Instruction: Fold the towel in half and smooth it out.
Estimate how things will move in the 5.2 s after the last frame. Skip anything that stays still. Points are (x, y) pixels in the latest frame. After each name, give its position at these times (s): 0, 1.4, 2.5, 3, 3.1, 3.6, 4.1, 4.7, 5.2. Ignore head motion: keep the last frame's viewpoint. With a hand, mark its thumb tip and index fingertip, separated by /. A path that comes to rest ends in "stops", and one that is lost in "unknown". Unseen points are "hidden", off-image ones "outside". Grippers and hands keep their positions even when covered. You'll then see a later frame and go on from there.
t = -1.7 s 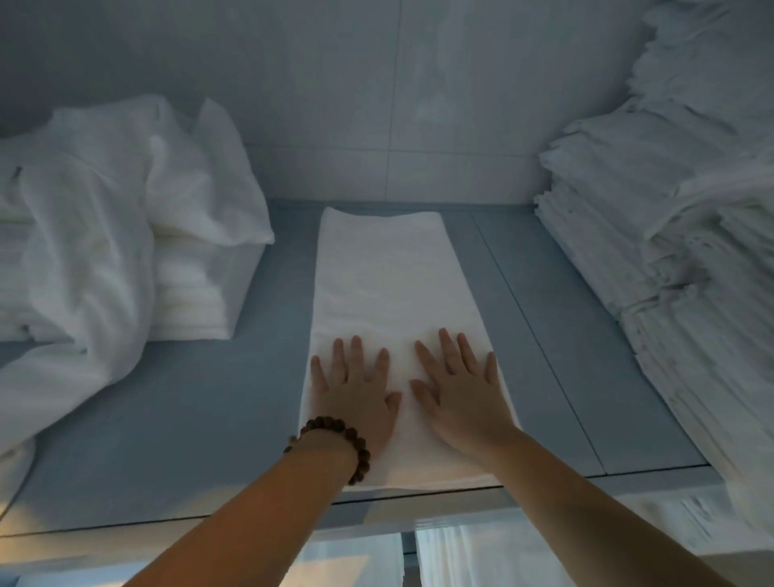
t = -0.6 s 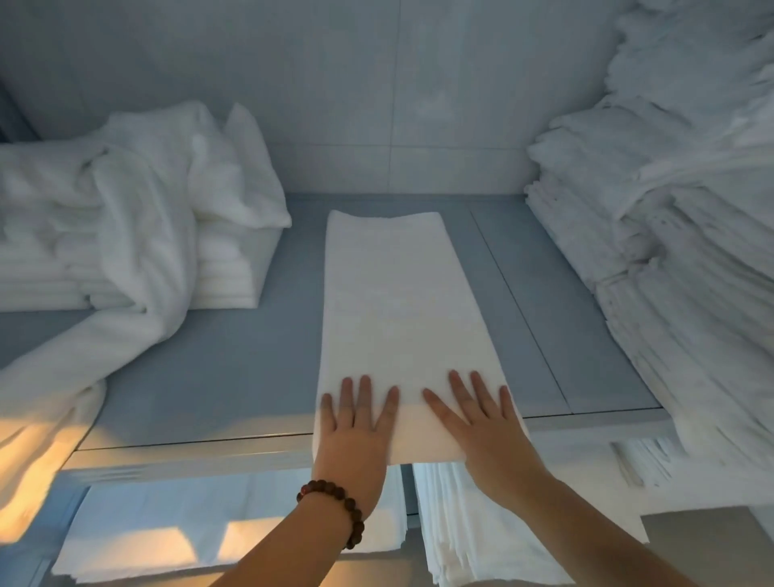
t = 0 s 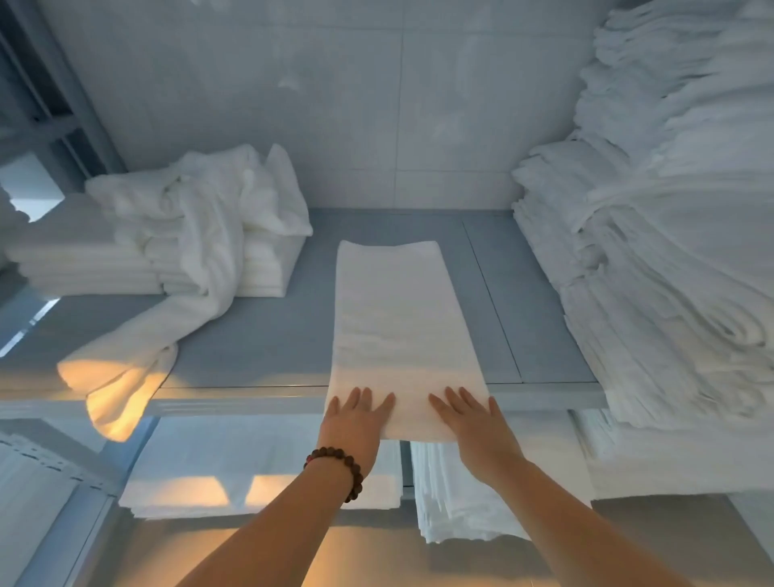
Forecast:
white towel: (400, 329) (414, 375) (404, 390) (408, 389) (411, 386) (394, 372) (327, 368) (256, 366) (238, 360)
left hand: (354, 426)/(390, 382) (344, 332)/(350, 324) (358, 314)/(357, 292) (370, 332)/(362, 306) (381, 334)/(371, 306) (397, 359)/(380, 326) (321, 353)/(310, 322) (218, 347)/(211, 318) (195, 334)/(193, 306)
right hand: (470, 424)/(432, 385) (501, 320)/(485, 306) (432, 308)/(427, 292) (440, 331)/(445, 306) (438, 334)/(442, 305) (409, 351)/(417, 320) (327, 350)/(335, 318) (229, 348)/(241, 315) (209, 340)/(225, 306)

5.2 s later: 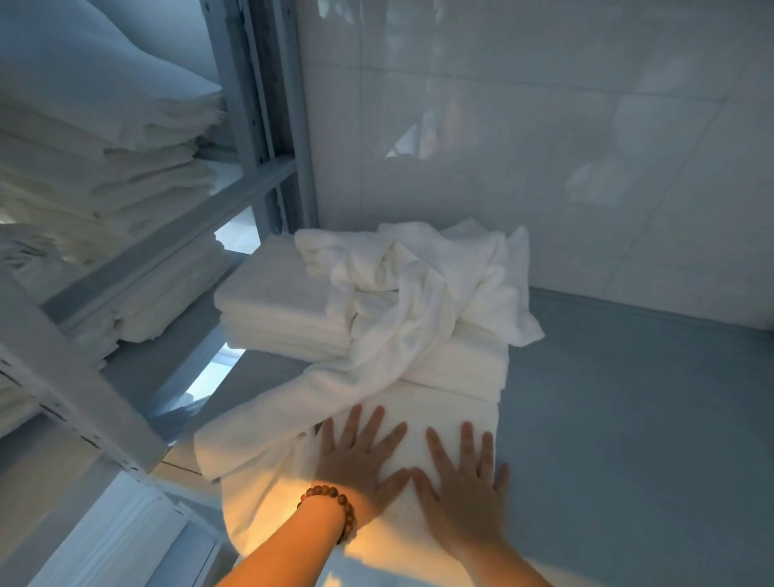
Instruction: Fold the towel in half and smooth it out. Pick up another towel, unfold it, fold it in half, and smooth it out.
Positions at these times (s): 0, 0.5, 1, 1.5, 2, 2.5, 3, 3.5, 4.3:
white towel: (409, 466) (471, 492) stops
white towel: (405, 321) (405, 321) (422, 300) (419, 287) (515, 279) (755, 318) outside (734, 472) (764, 535)
left hand: (409, 465)/(403, 417) (412, 386)/(417, 362) (408, 351)/(393, 306) (353, 282)/(353, 252) (447, 245)/(462, 213) (764, 247)/outside outside outside outside
right hand: (417, 469)/(439, 426) (443, 396)/(442, 360) (459, 295)/(461, 265) (533, 234)/(523, 237) (754, 237)/(731, 227) outside outside outside outside

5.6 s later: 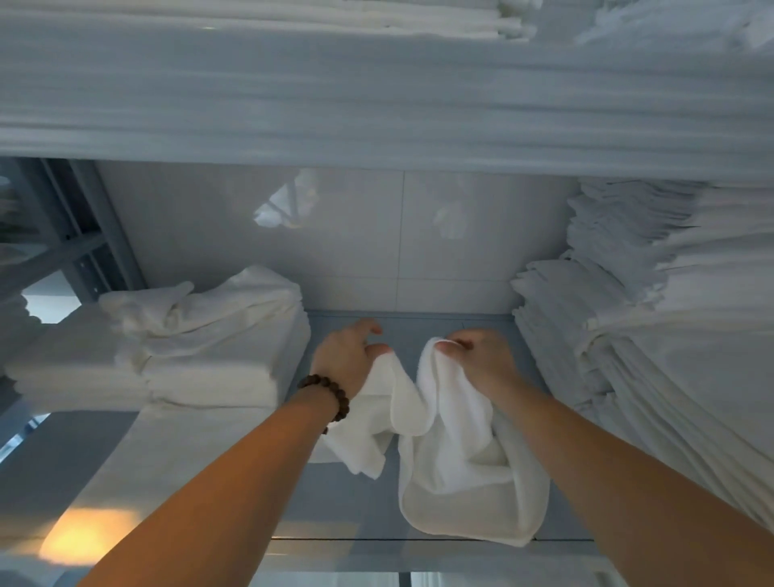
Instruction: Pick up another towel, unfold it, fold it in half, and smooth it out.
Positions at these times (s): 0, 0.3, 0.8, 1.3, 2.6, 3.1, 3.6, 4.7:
white towel: (435, 430) (431, 437) (416, 452) (401, 439) (402, 444) (404, 463) (401, 485) (335, 503)
left hand: (384, 340)/(378, 332) (401, 343)/(394, 348) (367, 362)/(365, 331) (354, 298)/(351, 298) (355, 334)/(352, 324) (368, 350)/(368, 340) (374, 375)/(368, 358) (290, 350)/(312, 346)
right hand: (439, 343)/(440, 352) (404, 355)/(413, 358) (405, 348)/(407, 353) (411, 374)/(429, 378) (461, 355)/(459, 363) (384, 365)/(383, 364) (363, 373)/(365, 369) (312, 387)/(307, 359)

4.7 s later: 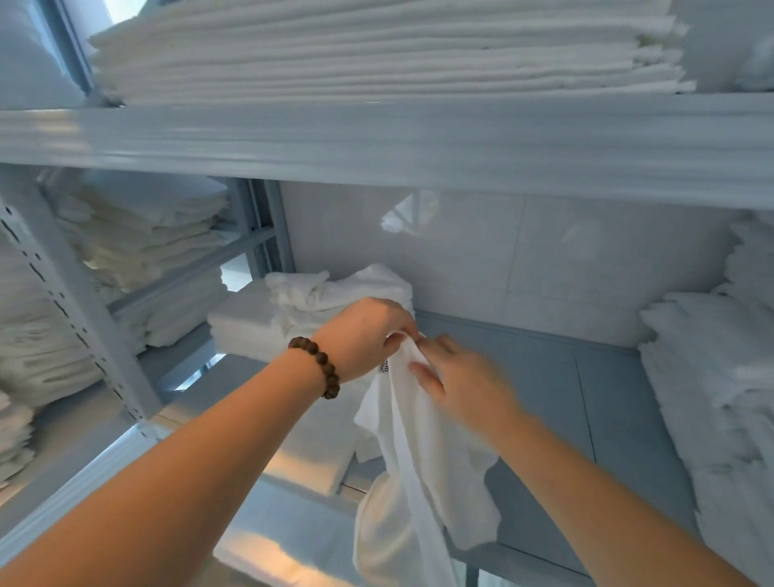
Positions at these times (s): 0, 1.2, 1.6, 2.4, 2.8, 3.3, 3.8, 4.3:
white towel: (417, 460) (284, 490) (320, 507) (284, 517) (263, 523) (311, 503) (414, 508) outside
left hand: (400, 329)/(417, 330) (244, 303)/(263, 294) (223, 334)/(241, 327) (123, 368)/(139, 363) (88, 383)/(103, 379) (134, 366)/(154, 358) (243, 343)/(265, 338) (268, 377)/(290, 378)
right hand: (413, 364)/(411, 341) (420, 481)/(440, 488) (444, 483)/(461, 474) (466, 484)/(496, 479) (491, 444)/(516, 460) (554, 398)/(546, 395) (713, 432)/(711, 442) outside

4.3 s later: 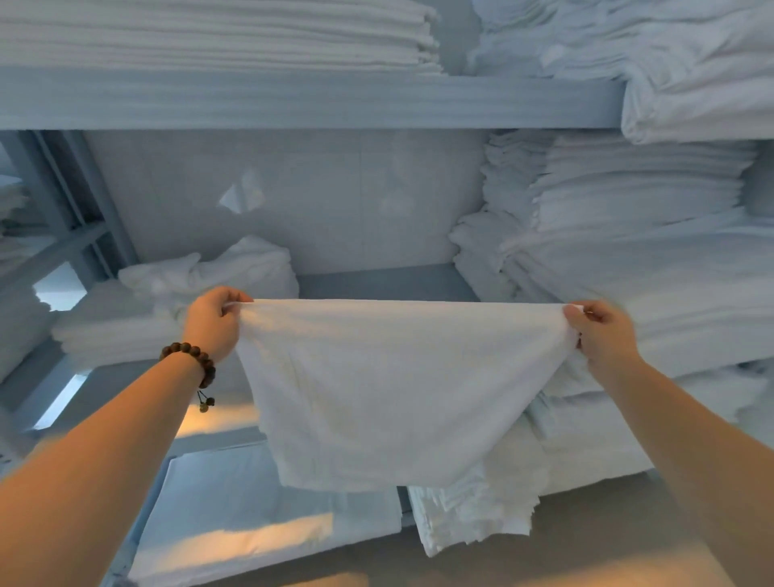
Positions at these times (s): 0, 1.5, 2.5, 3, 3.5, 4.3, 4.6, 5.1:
white towel: (393, 387) (392, 499) (353, 454) (338, 441) (383, 445) (398, 428) (370, 363) (372, 352)
left hand: (227, 308)/(248, 303) (346, 376)/(354, 374) (334, 345)/(354, 346) (299, 316)/(322, 320) (286, 346)/(293, 341) (307, 323)/(332, 326) (304, 297)/(320, 295) (316, 280)/(328, 280)
right hand: (565, 308)/(563, 313) (406, 376)/(416, 376) (413, 381)/(411, 362) (409, 421)/(410, 413) (461, 336)/(466, 330) (484, 314)/(474, 321) (439, 285)/(427, 291) (421, 275)/(413, 278)

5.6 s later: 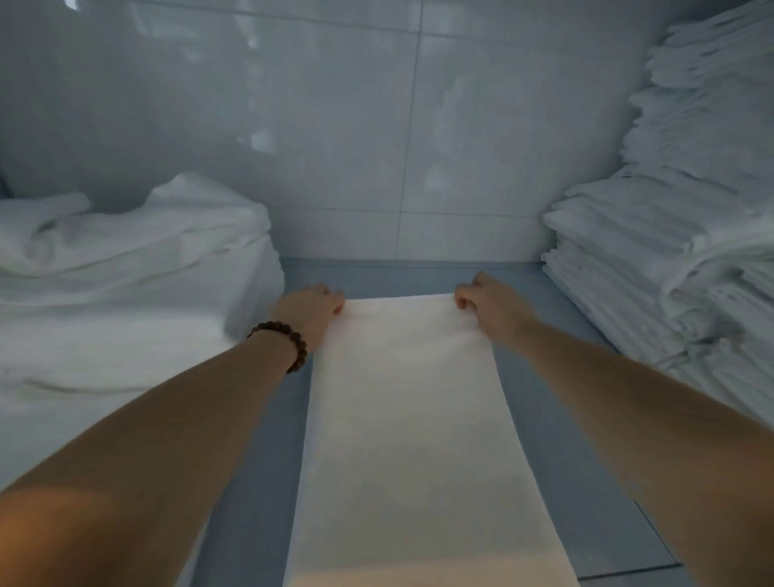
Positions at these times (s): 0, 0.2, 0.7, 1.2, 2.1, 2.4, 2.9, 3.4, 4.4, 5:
white towel: (414, 436) (413, 447) (411, 471) (419, 483) (408, 422) (409, 404) (421, 397) (427, 400) (444, 416) (440, 417)
left hand: (322, 312)/(335, 308) (327, 314)/(335, 303) (373, 364)/(364, 335) (384, 413)/(374, 375) (402, 386)/(391, 352) (408, 423)/(403, 381) outside/(398, 509) (308, 556)/(376, 494) outside/(402, 547) (353, 465)/(384, 440)
right hand: (482, 306)/(463, 306) (468, 318)/(448, 306) (441, 362)/(444, 338) (476, 407)/(481, 375) (416, 378)/(420, 345) (419, 411)/(414, 371) (558, 551)/(546, 529) (580, 560)/(602, 562) outside/(570, 546) outside/(507, 536)

